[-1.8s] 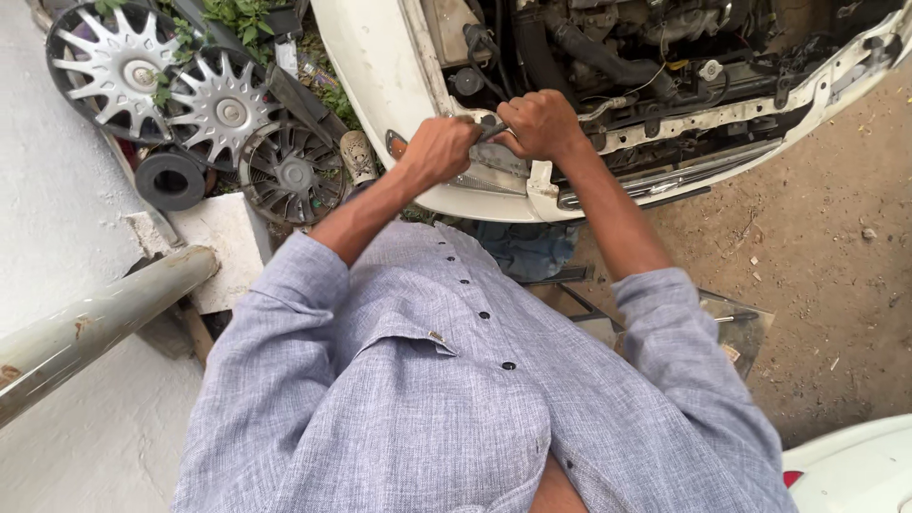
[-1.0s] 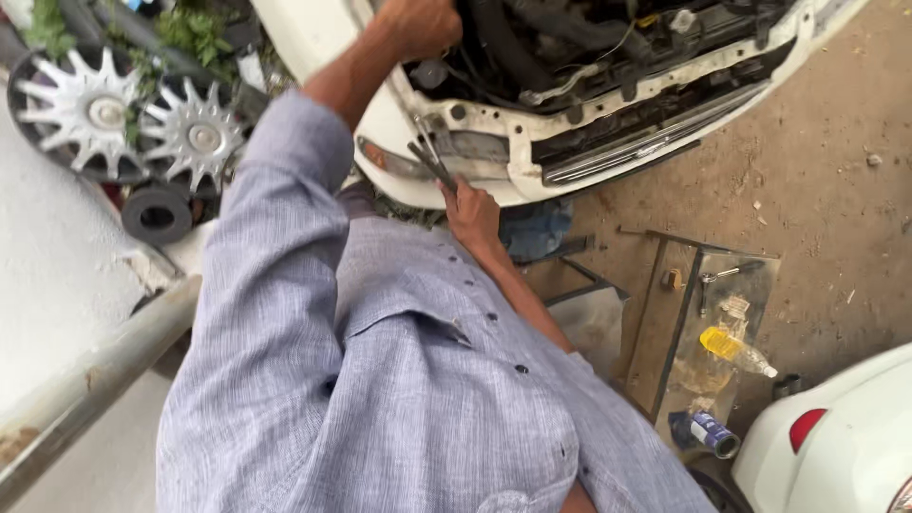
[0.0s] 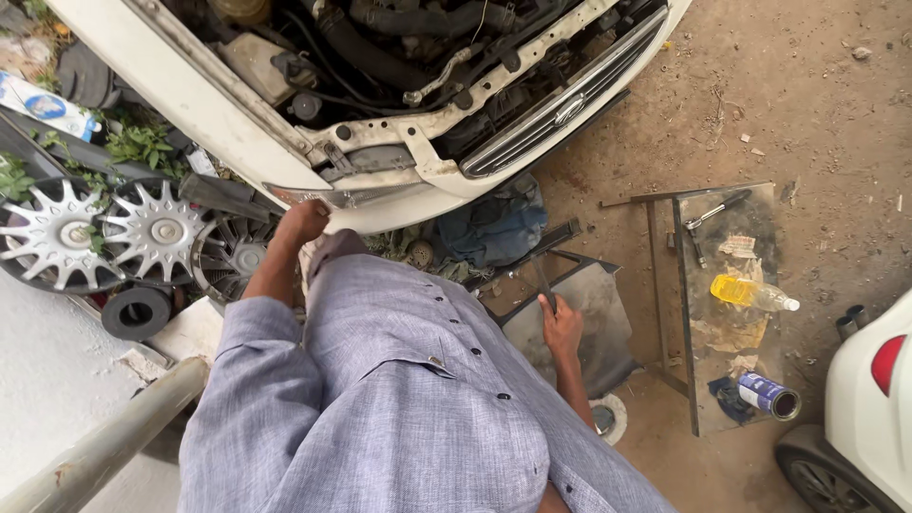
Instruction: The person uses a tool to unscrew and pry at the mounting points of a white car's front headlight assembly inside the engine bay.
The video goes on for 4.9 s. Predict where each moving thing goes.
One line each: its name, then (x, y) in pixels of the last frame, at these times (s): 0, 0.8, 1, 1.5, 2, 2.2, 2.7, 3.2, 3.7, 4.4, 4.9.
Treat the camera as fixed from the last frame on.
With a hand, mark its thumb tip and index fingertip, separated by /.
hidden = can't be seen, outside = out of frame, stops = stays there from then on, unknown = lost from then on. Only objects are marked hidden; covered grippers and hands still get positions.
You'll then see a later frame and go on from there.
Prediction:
T-handle socket wrench with black handle: (547, 292) (548, 225) (554, 188) (599, 91) (563, 70) (564, 66) (566, 63) (564, 64) (536, 74) (554, 44) (551, 40)
left hand: (328, 216)/(328, 206) (451, 183)/(444, 166) (502, 173)/(489, 141) (571, 123)/(558, 76) (571, 122)/(535, 75) (571, 121)/(538, 73) (569, 122)/(539, 70) (570, 123)/(540, 72) (508, 97)/(478, 59) (550, 32)/(526, 10) (551, 33)/(524, 12)
right hand: (540, 295)/(548, 298) (550, 241)/(555, 253) (564, 198)/(569, 203) (612, 103)/(613, 100) (567, 80)/(569, 79) (568, 77)/(570, 77) (568, 72)/(572, 73) (569, 76)/(573, 76) (543, 86)/(545, 70) (547, 54)/(555, 39) (549, 53)/(556, 42)

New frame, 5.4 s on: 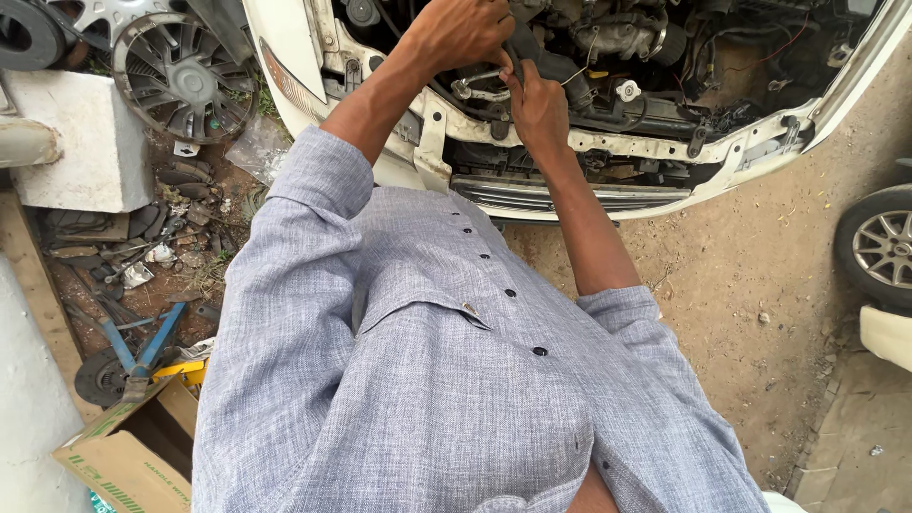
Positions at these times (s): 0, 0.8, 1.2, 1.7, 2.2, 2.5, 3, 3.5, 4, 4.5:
T-handle socket wrench with black handle: (513, 64) (514, 66) (516, 67) (516, 66) (520, 52) (537, 49) (562, 214) (551, 262) (655, 278) (708, 307)
left hand: (507, 67)/(488, 26) (510, 71)/(478, 29) (511, 72)/(474, 33) (513, 70)/(489, 27) (500, 41)/(504, 6) (528, 45)/(532, 44) (507, 185)/(493, 191) (509, 219)/(490, 223) (498, 90)/(491, 85) (485, 110)/(480, 77)
right hand: (503, 71)/(517, 70) (504, 74)/(520, 69) (505, 76)/(520, 71) (507, 75)/(520, 74) (528, 65)/(526, 53) (539, 62)/(541, 45) (572, 195)/(562, 204) (566, 258)/(556, 258) (670, 286)/(659, 291) (724, 316)/(715, 317)

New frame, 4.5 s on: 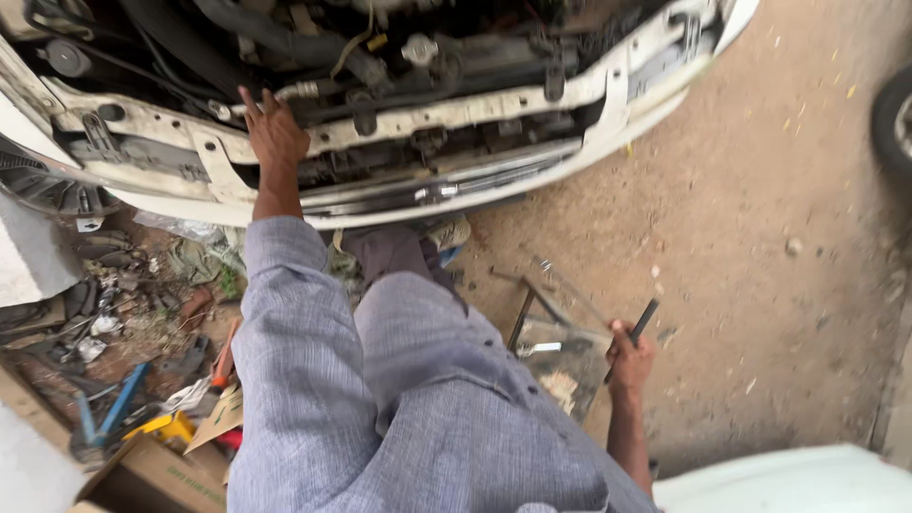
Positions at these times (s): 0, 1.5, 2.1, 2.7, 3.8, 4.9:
T-handle socket wrench with black handle: (598, 316) (660, 218) (664, 225) (649, 243) (646, 251) outside
left hand: (295, 130)/(277, 96) (446, 54)/(416, 41) (435, 72)/(440, 41) (444, 66)/(441, 38) (439, 35)/(455, 16) (580, 187)/(561, 177)
right hand: (617, 327)/(609, 328) (682, 223)/(674, 224) (678, 226)/(672, 229) (660, 247)/(654, 249) (657, 255)/(650, 257) outside

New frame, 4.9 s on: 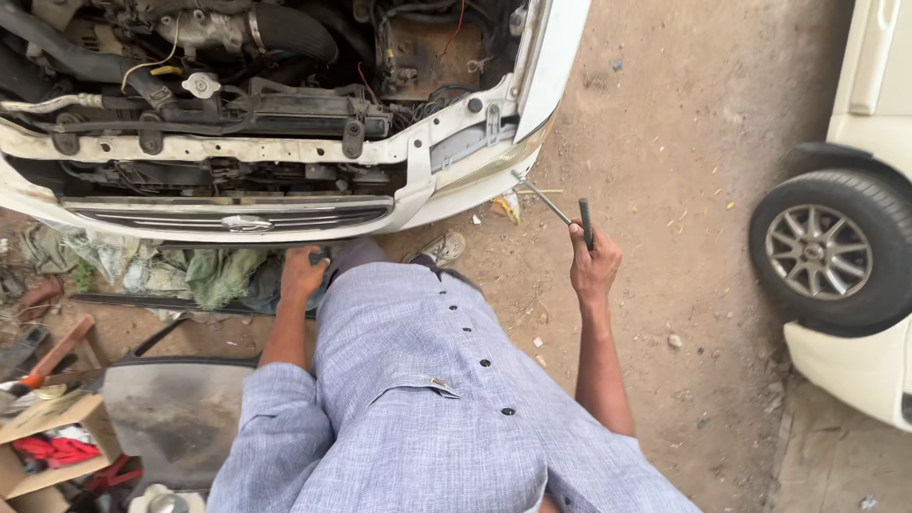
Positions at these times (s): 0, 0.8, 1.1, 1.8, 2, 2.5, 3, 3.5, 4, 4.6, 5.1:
T-handle socket wrench with black handle: (564, 218) (662, 142) (692, 44) outside outside outside (676, 17) (679, 18) (660, 40) outside outside
left hand: (330, 257)/(317, 244) (433, 175)/(423, 165) (470, 164)/(457, 156) (527, 119)/(513, 115) (553, 92)/(539, 86) (587, 73)/(571, 63) (681, 48)/(667, 30) (700, 41)/(690, 24) (674, 66)/(649, 79) (705, 30)/(700, 31) (695, 12)/(671, 0)
right hand: (573, 226)/(575, 225) (675, 143)/(674, 143) (703, 44)/(704, 45) outside outside outside (685, 26)/(675, 25) (689, 37)/(680, 32) (679, 51)/(656, 39) (713, 3)/outside (699, 20)/(691, 20)

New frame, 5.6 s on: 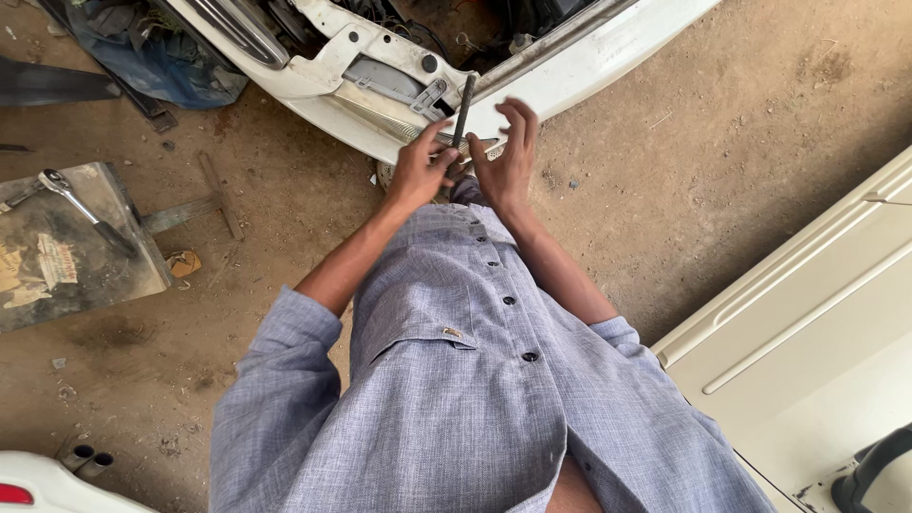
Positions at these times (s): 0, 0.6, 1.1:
left hand: (455, 153)/(449, 117) (463, 135)/(462, 97) (466, 129)/(455, 94)
right hand: (472, 139)/(490, 111) (470, 158)/(472, 121) (476, 153)/(478, 120)

